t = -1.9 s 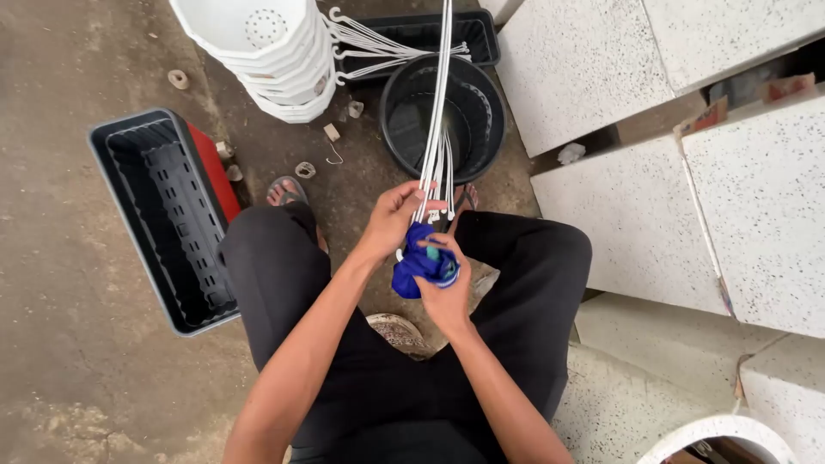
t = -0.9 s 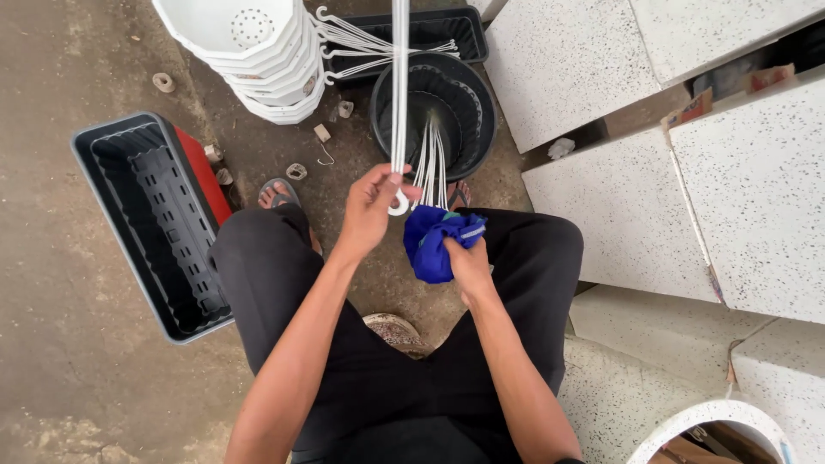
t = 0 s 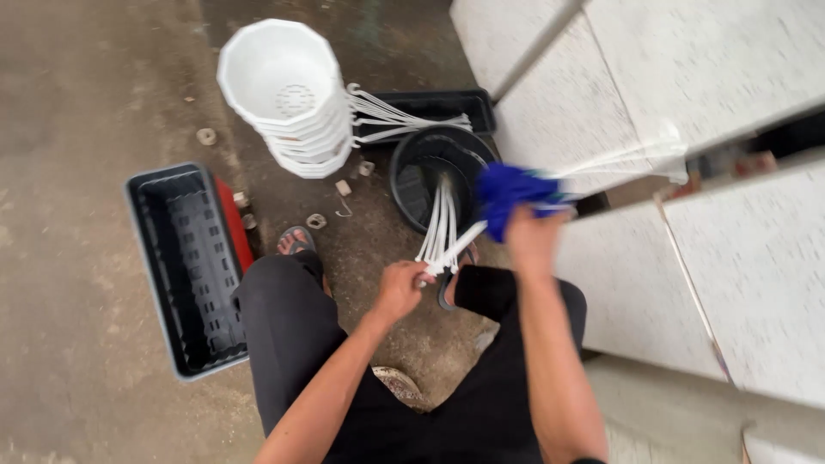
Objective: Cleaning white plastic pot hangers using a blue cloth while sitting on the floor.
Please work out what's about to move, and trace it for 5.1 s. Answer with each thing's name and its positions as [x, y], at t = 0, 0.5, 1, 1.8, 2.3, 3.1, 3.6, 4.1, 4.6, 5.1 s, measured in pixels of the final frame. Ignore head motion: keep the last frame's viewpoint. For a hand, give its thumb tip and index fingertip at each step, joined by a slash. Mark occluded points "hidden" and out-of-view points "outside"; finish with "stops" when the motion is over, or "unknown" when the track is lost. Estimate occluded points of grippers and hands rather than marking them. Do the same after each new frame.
blue and teal cloth: [516, 196] [454, 236] [506, 204] [517, 214] [434, 250] [459, 239] [480, 225] [470, 269] [467, 266] [467, 258]
white plastic pot hanger: [541, 184] [535, 145] [497, 198] [473, 225] [496, 155] [446, 240] [455, 225] [442, 259] [418, 255] [387, 266]
left hand: [424, 275]/[431, 274] [426, 254]/[430, 261] [416, 252]/[415, 262] [393, 263]/[402, 265] [413, 269]/[419, 259] [390, 271]/[388, 283] [417, 245]/[407, 220] [426, 246]/[432, 246] [422, 252]/[431, 261] [424, 260]/[421, 275]
right hand: [488, 217]/[484, 201] [455, 250]/[456, 222] [497, 205]/[496, 195] [501, 217]/[549, 215] [431, 246]/[433, 252] [455, 235]/[463, 238] [476, 222]/[475, 227] [469, 247]/[470, 276] [456, 263]/[457, 258] [475, 258]/[475, 267]

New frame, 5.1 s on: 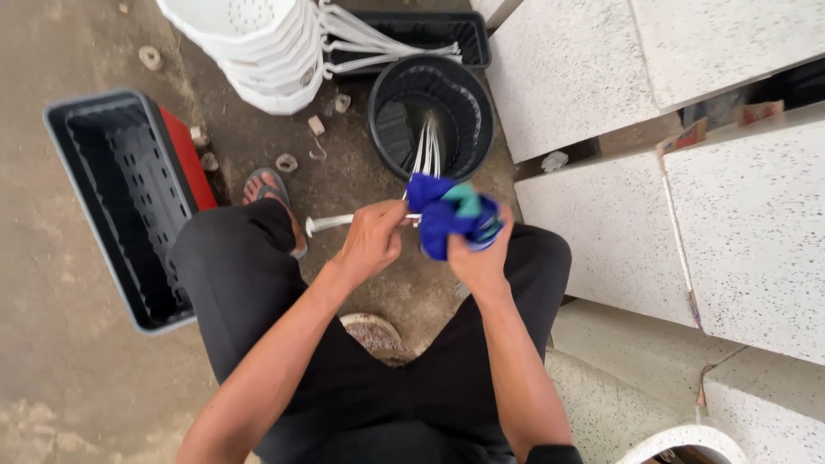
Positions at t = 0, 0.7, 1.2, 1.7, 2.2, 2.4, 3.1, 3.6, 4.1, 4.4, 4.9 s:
blue and teal cloth: [451, 214] [462, 213] [490, 209] [437, 229] [466, 207] [447, 203] [454, 201] [481, 194] [451, 222] [485, 202] [447, 213]
left hand: [403, 214]/[399, 230] [399, 206]/[400, 222] [402, 201]/[406, 217] [406, 209]/[411, 207] [383, 200]/[399, 205] [400, 209]/[404, 221] [405, 207]/[409, 206] [399, 204]/[410, 203] [399, 201]/[408, 208] [393, 194]/[408, 202] [401, 204]/[407, 209]
right hand: [460, 214]/[460, 224] [446, 227]/[452, 229] [432, 227]/[446, 225] [420, 220]/[441, 212] [458, 216]/[466, 210] [465, 201]/[472, 194] [446, 198]/[445, 197] [450, 204]/[453, 198] [464, 199]/[462, 196] [481, 202]/[483, 201] [444, 201]/[436, 201]

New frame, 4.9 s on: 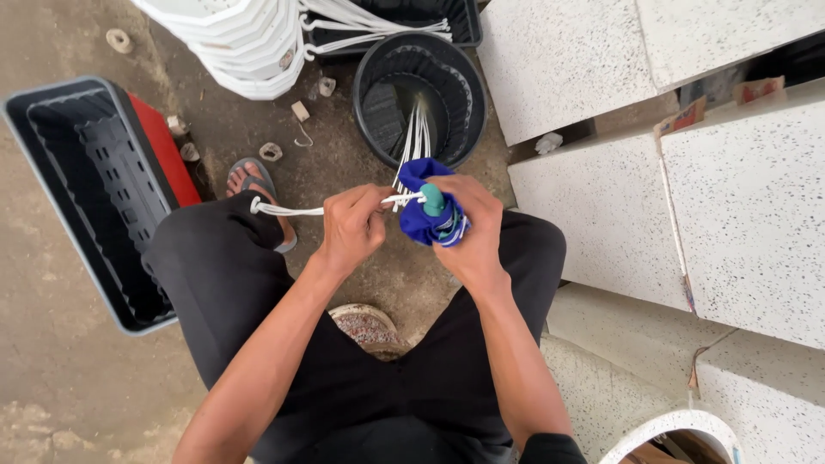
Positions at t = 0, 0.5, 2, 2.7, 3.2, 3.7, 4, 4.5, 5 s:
blue and teal cloth: [431, 206] [461, 203] [489, 213] [453, 199] [495, 191] [419, 205] [444, 183] [423, 193] [506, 143]
white plastic pot hanger: [339, 209] [347, 208] [348, 208] [367, 216] [400, 201] [401, 197] [417, 191] [402, 186] [495, 145]
left hand: [384, 194]/[391, 199] [399, 200]/[407, 209] [382, 182]/[395, 183] [413, 207]/[410, 209] [412, 204]/[419, 196] [391, 201]/[393, 209] [400, 200]/[400, 204] [394, 200]/[407, 205] [396, 192]/[405, 186]
right hand: [427, 194]/[419, 194] [463, 192]/[462, 184] [486, 203]/[506, 208] [443, 192]/[448, 176] [493, 190]/[507, 177] [417, 192]/[412, 216] [440, 172]/[449, 148] [408, 196]/[417, 171] [466, 169]/[476, 141]

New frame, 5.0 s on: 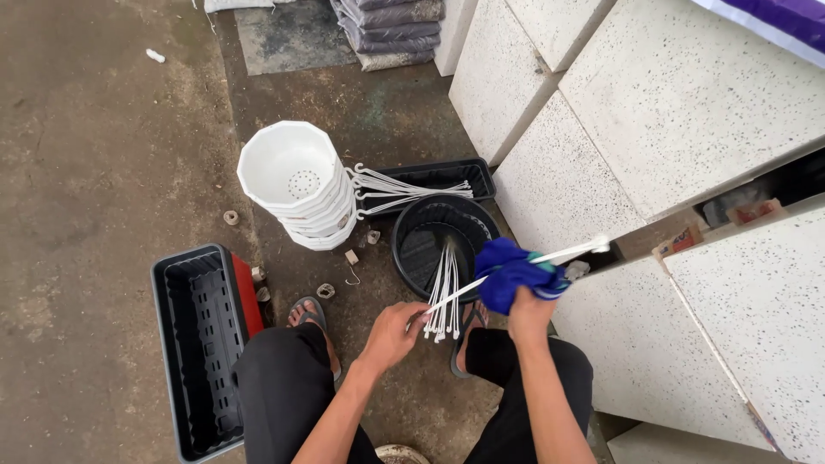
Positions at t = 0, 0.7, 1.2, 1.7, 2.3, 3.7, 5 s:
blue and teal cloth: [516, 273] [484, 292] [415, 329] [453, 268] [421, 276] [483, 300] [427, 354]
white plastic pot hanger: [505, 275] [488, 282] [446, 232] [422, 223] [415, 196] hidden hidden
white plastic pot hanger: hidden hidden hidden hidden hidden [428, 283] [429, 310]
left hand: [424, 316]/[432, 312] [411, 346]/[419, 346] [392, 337]/[397, 347] [357, 313]/[357, 314] [386, 205]/[388, 210] [408, 349]/[408, 351] [418, 286]/[423, 264]
right hand: [485, 296]/[490, 273] [488, 296]/[491, 278] [416, 333]/[414, 318] [451, 267]/[447, 262] [425, 280]/[419, 252] [479, 289]/[477, 285] [415, 350]/[408, 335]

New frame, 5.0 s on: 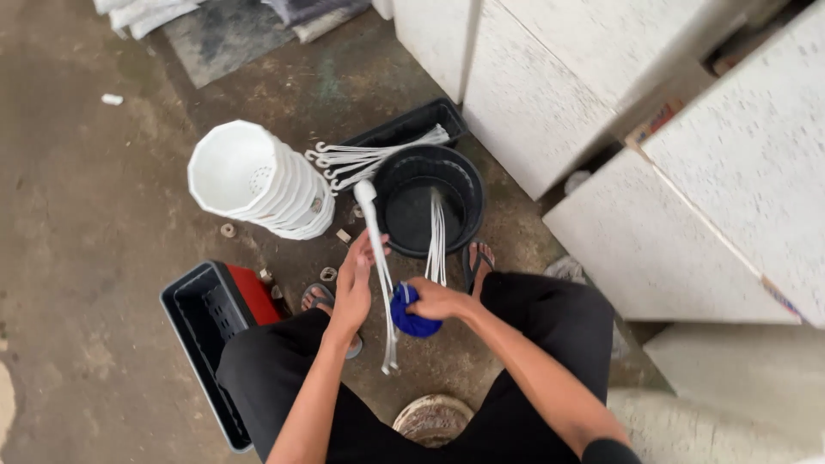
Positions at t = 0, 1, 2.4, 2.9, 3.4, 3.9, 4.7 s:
blue and teal cloth: [412, 311] [375, 293] [406, 292] [414, 285] [417, 273] [412, 275] [413, 221]
white plastic pot hanger: [383, 273] [364, 326] [363, 333] [363, 341] [375, 341] [381, 335] [362, 272]
left hand: [359, 254]/[370, 229] [389, 313]/[391, 314] [392, 312]/[399, 302] [394, 300]/[394, 311] [393, 287]/[402, 300] [404, 293]/[412, 306] [410, 246]/[415, 254]
right hand: [397, 311]/[392, 298] [366, 292]/[361, 284] [404, 293]/[402, 290] [405, 281]/[405, 268] [402, 270]/[404, 258] [408, 279]/[404, 266] [397, 229]/[403, 207]

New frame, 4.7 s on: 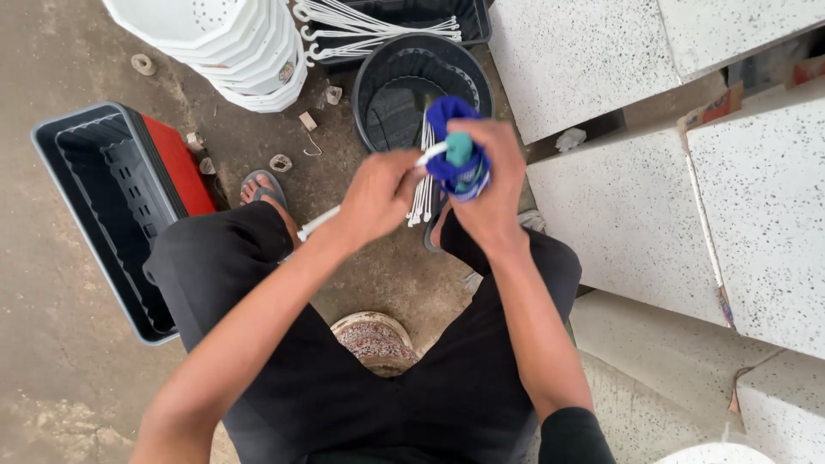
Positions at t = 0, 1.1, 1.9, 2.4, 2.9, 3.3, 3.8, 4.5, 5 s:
blue and teal cloth: [458, 150] [429, 93] [445, 85] [419, 77] [411, 87] [436, 97] [426, 85] [435, 92] [436, 83]
white plastic pot hanger: [363, 191] [315, 155] [333, 135] [318, 137] [310, 140] [307, 131] [312, 123] [311, 116] [323, 105]
left hand: [424, 172]/[427, 183] [390, 97]/[411, 95] [397, 75]/[401, 100] [382, 106]/[388, 107] [378, 106]/[381, 105] [396, 98]/[409, 98] [392, 91]/[396, 93] [386, 101]/[400, 107] [390, 55]/[391, 80]
right hand: [432, 152]/[451, 125] [409, 88]/[417, 85] [430, 66]/[434, 64] [409, 65]/[408, 49] [391, 91]/[409, 63] [434, 82]/[428, 95] [410, 81]/[414, 70] [440, 70]/[427, 61] [455, 59]/[428, 39]

